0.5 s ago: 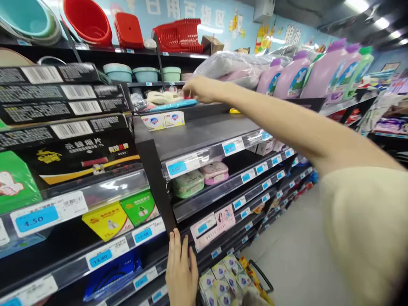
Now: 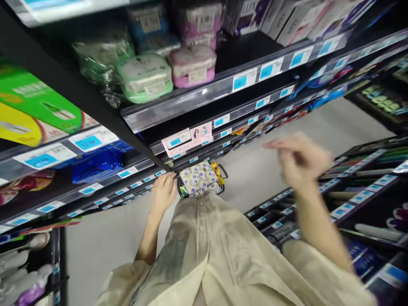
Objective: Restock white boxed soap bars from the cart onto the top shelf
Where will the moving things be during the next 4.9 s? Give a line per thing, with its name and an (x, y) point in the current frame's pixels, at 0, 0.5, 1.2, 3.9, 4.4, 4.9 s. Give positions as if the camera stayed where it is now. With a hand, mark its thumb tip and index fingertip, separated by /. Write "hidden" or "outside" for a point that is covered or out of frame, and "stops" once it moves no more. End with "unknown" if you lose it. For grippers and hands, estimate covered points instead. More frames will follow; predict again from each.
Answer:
white and green soap box: hidden hidden hidden (228, 179) (224, 191) (218, 189)
left hand: (174, 181)/(177, 175) (195, 207)/(197, 206) (183, 213)/(185, 211) unknown

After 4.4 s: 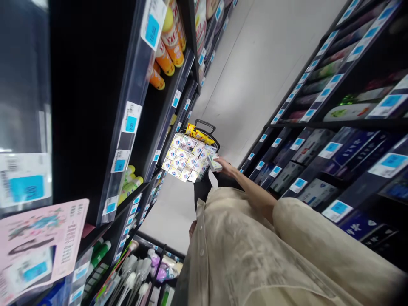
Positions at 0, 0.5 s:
white and green soap box: (215, 163) (201, 180)
right hand: (212, 159)/(211, 159) (201, 192)/(196, 178)

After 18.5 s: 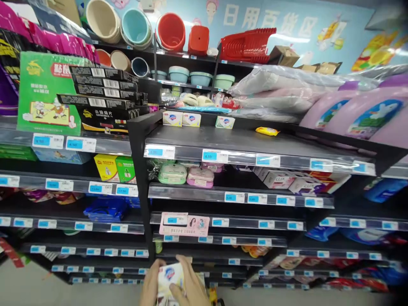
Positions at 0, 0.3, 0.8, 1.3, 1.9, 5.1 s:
white and yellow soap box: (171, 279) (196, 278) (199, 279) (188, 288) (186, 291) (197, 121)
left hand: (168, 255)/(170, 266) (185, 253)/(189, 268) (183, 261)/(183, 258) (176, 271)/(191, 269) (174, 275)/(189, 276) unknown
right hand: (177, 285)/(178, 253) (193, 305)/(202, 262) (195, 298)/(213, 259) (186, 293)/(186, 257) (181, 298)/(186, 254) (198, 123)/(199, 116)

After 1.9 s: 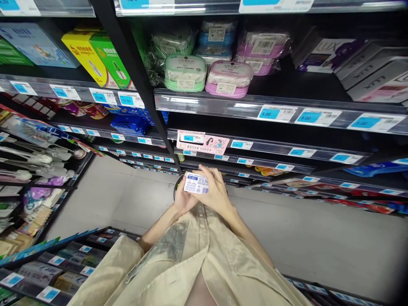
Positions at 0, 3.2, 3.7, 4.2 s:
white and yellow soap box: (196, 184) outside outside outside
right hand: (191, 187)/(196, 163) outside outside unknown

